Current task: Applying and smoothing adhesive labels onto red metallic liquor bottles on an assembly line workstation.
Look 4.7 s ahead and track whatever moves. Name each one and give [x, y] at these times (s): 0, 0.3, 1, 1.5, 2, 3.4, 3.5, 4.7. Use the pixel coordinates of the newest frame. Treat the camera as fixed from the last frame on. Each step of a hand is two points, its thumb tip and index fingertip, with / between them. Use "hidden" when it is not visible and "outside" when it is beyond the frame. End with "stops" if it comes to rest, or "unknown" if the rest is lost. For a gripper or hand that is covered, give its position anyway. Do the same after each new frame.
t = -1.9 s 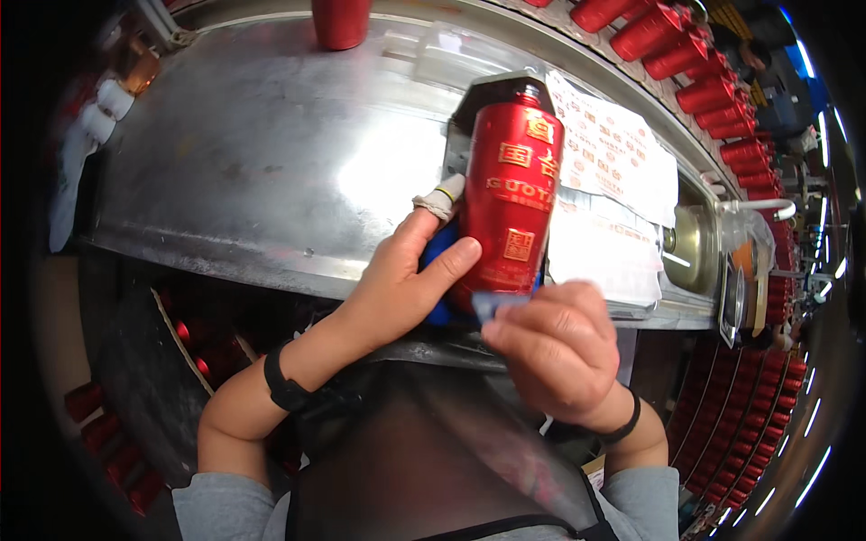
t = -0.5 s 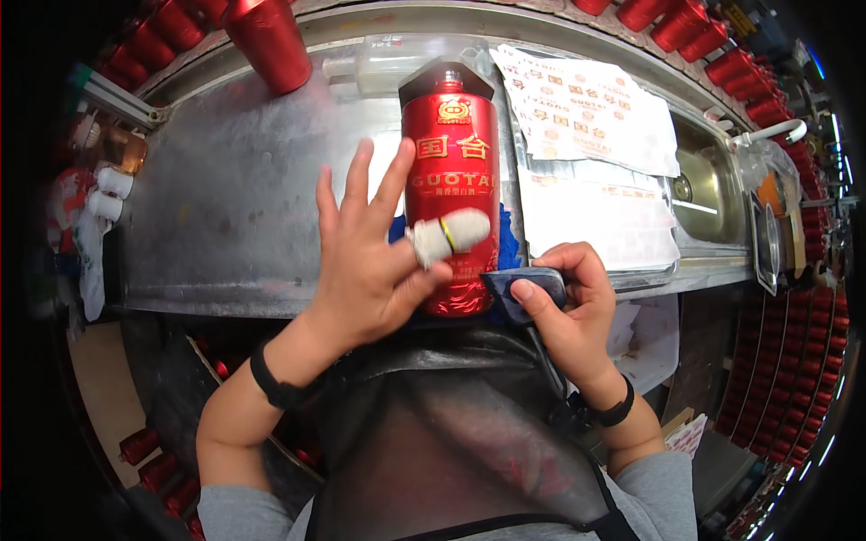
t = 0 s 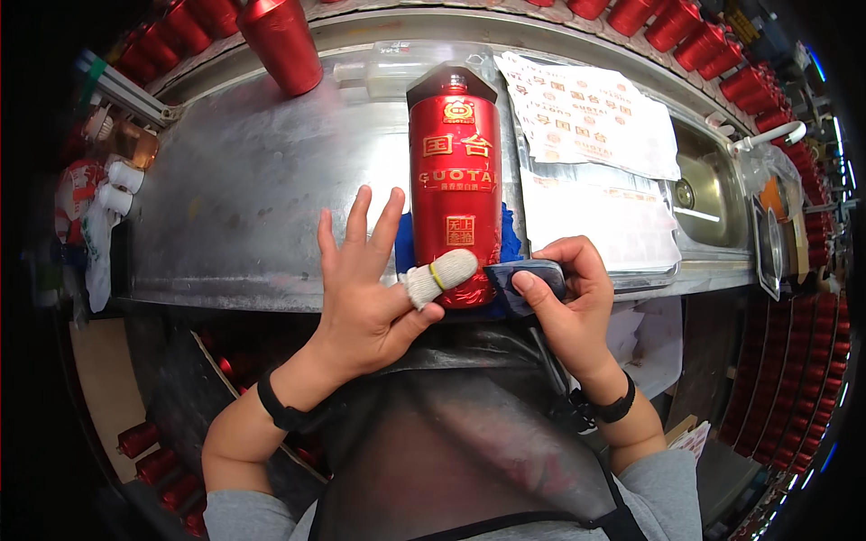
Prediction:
red bottle with gold label: [455, 189] [454, 193] [456, 191] [456, 191] [456, 191] [226, 537] [226, 536] outside
small blue scraper: [522, 284] [526, 294] [441, 300] [526, 284] [552, 300] hidden hidden hidden
left hand: [441, 300]/[437, 263] [455, 248]/[447, 217] [391, 297]/[401, 251] [446, 274]/[455, 236] [399, 164]/[415, 137] outside outside [98, 408]/[90, 410]
right hand: [518, 276]/[539, 260] [523, 285]/[545, 270] [465, 346]/[452, 328] [528, 261]/[548, 251] [543, 265]/[542, 254] [328, 237]/[294, 199] [332, 228]/[299, 192] [385, 246]/[366, 207]

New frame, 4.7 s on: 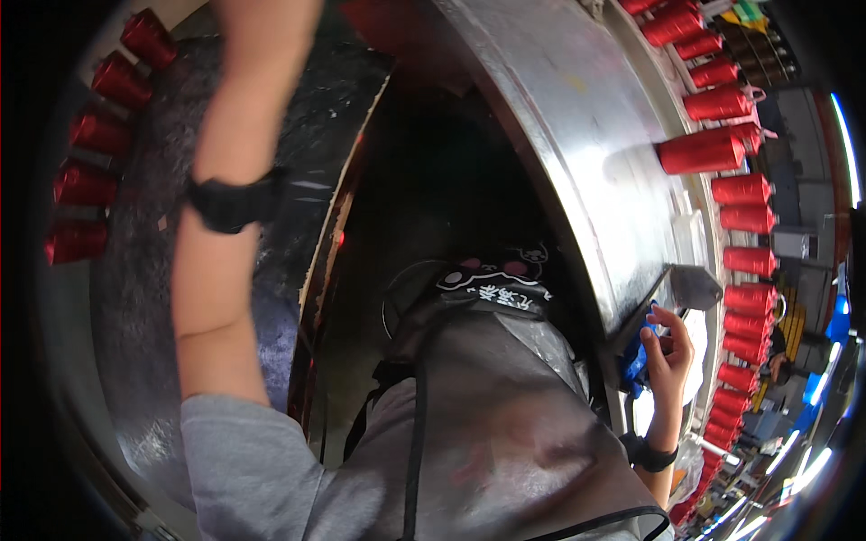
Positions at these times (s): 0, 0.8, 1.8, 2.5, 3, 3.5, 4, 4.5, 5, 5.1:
small blue scraper: hidden hidden hidden [626, 437] [598, 461] [597, 460] [573, 459] [567, 450] [581, 449] [591, 448]
left hand: outside outside [587, 87]/[570, 54] [647, 177]/[649, 152] [557, 158]/[520, 166] [512, 42]/[497, 44] [522, 31]/[518, 55] [531, 50]/[525, 72] [523, 85]/[522, 108] [524, 101]/[525, 121]
right hand: [647, 331]/[658, 309] [653, 324]/[659, 306] [638, 380]/[650, 368] [650, 416]/[657, 410] [627, 451]/[629, 447] [625, 456]/[627, 451] [598, 458]/[600, 453] [592, 448]/[592, 443] [608, 441]/[608, 436] [618, 439]/[619, 434]

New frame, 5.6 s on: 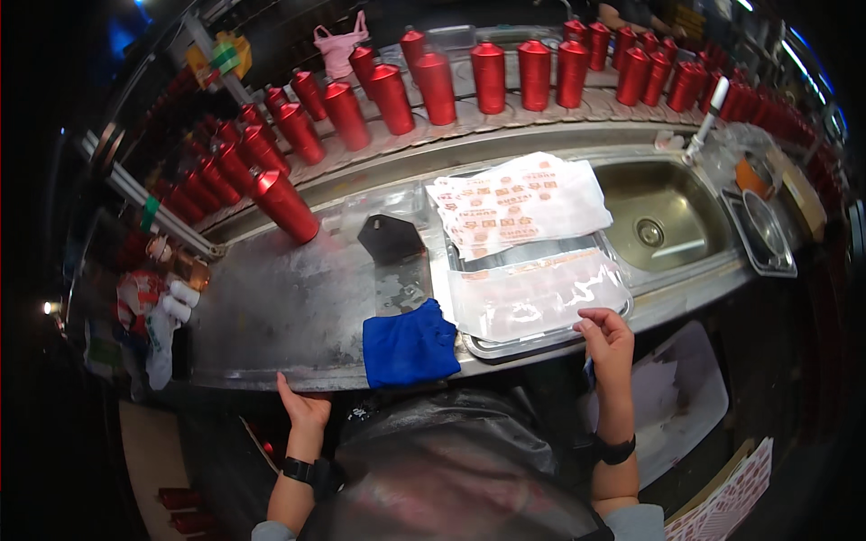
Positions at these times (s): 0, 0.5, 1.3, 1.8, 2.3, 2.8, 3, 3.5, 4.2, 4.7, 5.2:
small blue scraper: [590, 372] [574, 362] [535, 372] [537, 366] [493, 346] hidden hidden hidden hidden hidden hidden
red metallic bottle: [286, 206] [286, 206] [286, 206] [286, 206] [286, 206] [299, 206] [285, 219] [423, 321] [458, 325] [467, 346] [467, 346]
red metallic bottle: hidden hidden hidden hidden hidden hidden hidden hidden [232, 161] [232, 161] [303, 136]
left hand: [277, 371]/[298, 356] [282, 372]/[301, 358] [291, 403]/[321, 404] [259, 336]/[265, 335] [282, 245]/[260, 237] [297, 181]/[269, 177] [272, 194]/[253, 187] [345, 250]/[365, 247] [384, 289]/[386, 254] [270, 126]/[264, 128] [299, 112]/[299, 111]
right hand: [583, 324]/[581, 315] [567, 316]/[564, 308] [520, 326]/[517, 315] [518, 317]/[515, 307] [470, 301]/[468, 292] [427, 280]/[427, 273] [401, 286]/[404, 275] [386, 368]/[380, 289] [420, 372]/[407, 301] [439, 283]/[443, 240] [439, 276]/[443, 243]

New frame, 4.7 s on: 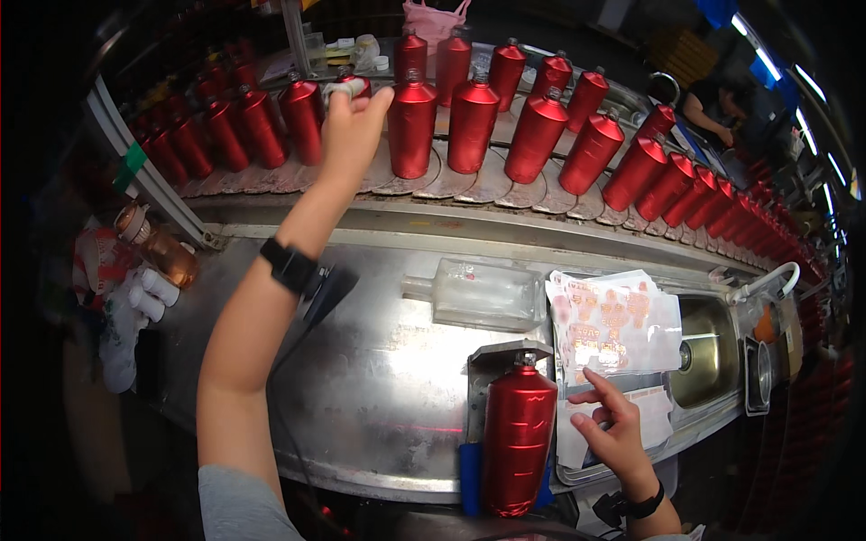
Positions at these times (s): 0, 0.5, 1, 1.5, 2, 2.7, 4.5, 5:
small blue scraper: hidden hidden [579, 301] [543, 208] [515, 152] hidden [373, 160] [380, 165]
red metallic bottle: [352, 115] [445, 144] [249, 267] [237, 278] [232, 275] [206, 266] [169, 250] [177, 261]
red metallic bottle: [304, 122] [304, 122] [304, 122] [438, 135] [468, 137] [436, 141] [162, 283] [162, 283]
left hand: [387, 92]/[365, 90] [432, 95]/[425, 92] [218, 218]/[222, 212] [221, 237]/[223, 232] [214, 239]/[215, 235] [191, 239]/[169, 218] [153, 272]/[128, 247] [174, 253]/[152, 229]
right hand: [577, 423]/[590, 373] [575, 412]/[585, 372] [546, 255]/[550, 218] [447, 112]/[493, 88] [488, 121]/[526, 109] [524, 141]/[564, 124] [351, 135]/[391, 120] [357, 136]/[400, 125]

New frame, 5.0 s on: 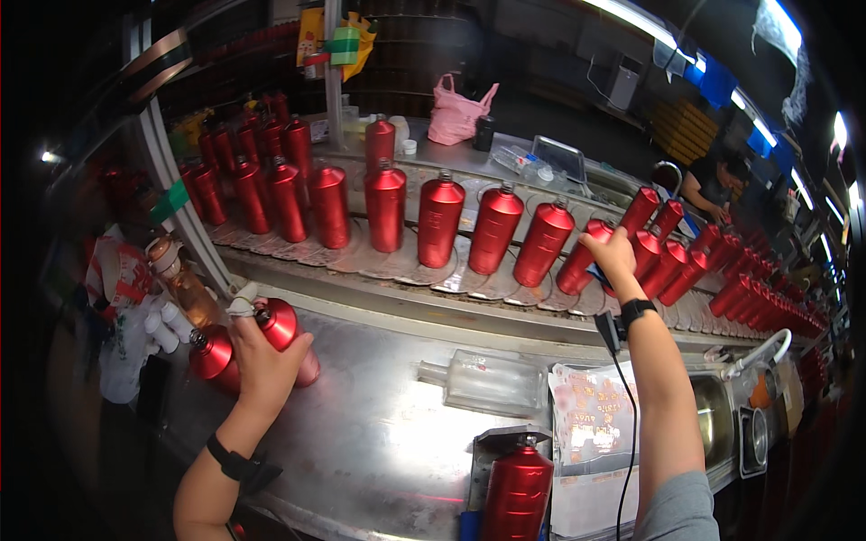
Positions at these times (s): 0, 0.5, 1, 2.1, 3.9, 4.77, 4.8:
small blue scraper: [598, 273] [620, 336] hidden [420, 437] [609, 467] [282, 399] [285, 398]
red metallic bottle: [518, 495] [518, 495] [518, 495] [280, 445] [292, 416] [272, 398] [273, 398]
red metallic bottle: [287, 344] [257, 343] [244, 328] [208, 279] stops
red metallic bottle: [583, 258] [581, 293] [288, 389] [220, 334] stops
clear label with gold lettering: hidden hidden hidden hidden [608, 426] [260, 376] [262, 377]
left hand: [303, 340]/[255, 289] [257, 336]/[218, 288] [230, 321]/[202, 280] [251, 448]/[269, 400] [277, 429]/[298, 378] [256, 380]/[281, 353] [260, 386]/[282, 354]
right hand: [584, 237]/[616, 237] [571, 280]/[600, 237] [223, 410]/[241, 339] [401, 376]/[414, 373] [597, 439]/[608, 440] [278, 369]/[284, 359] [279, 369]/[286, 359]

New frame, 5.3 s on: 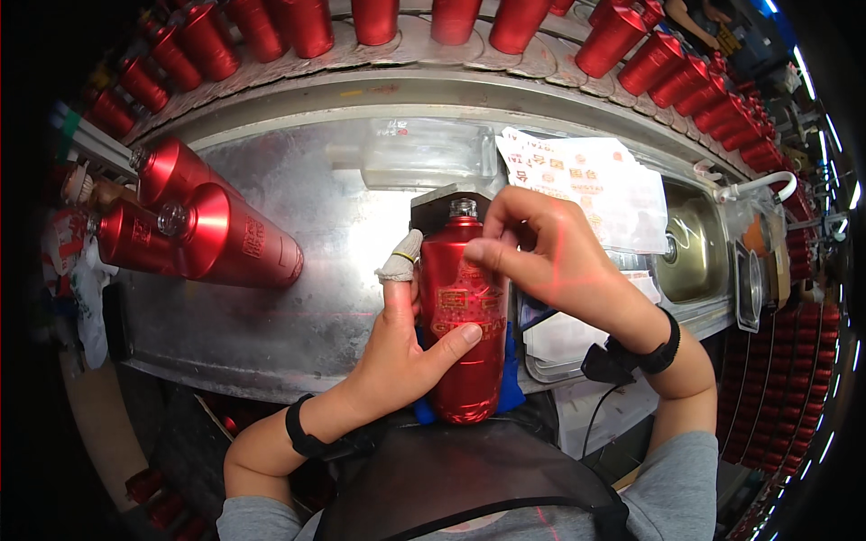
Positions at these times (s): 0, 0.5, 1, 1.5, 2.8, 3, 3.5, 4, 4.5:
red metallic bottle: [464, 318] [464, 312] [458, 308] [458, 310] [452, 301] stops
clear label with gold lettering: [467, 300] [469, 301] [461, 299] [461, 299] [454, 293] stops
left hand: [475, 328]/[420, 237] [456, 327]/[413, 244] [451, 328]/[410, 247] [451, 325]/[410, 246] [447, 317]/[406, 239] [444, 318]/[406, 240] [444, 261]/[416, 211] [445, 251]/[426, 208] [433, 272]/[410, 221]
right hand: [477, 258]/[498, 252] [476, 259]/[502, 235] [462, 273]/[498, 240] [462, 266]/[498, 238] [453, 252]/[489, 228] [468, 243]/[487, 227] [470, 250]/[484, 225] [459, 252]/[483, 228] [477, 261]/[485, 223]

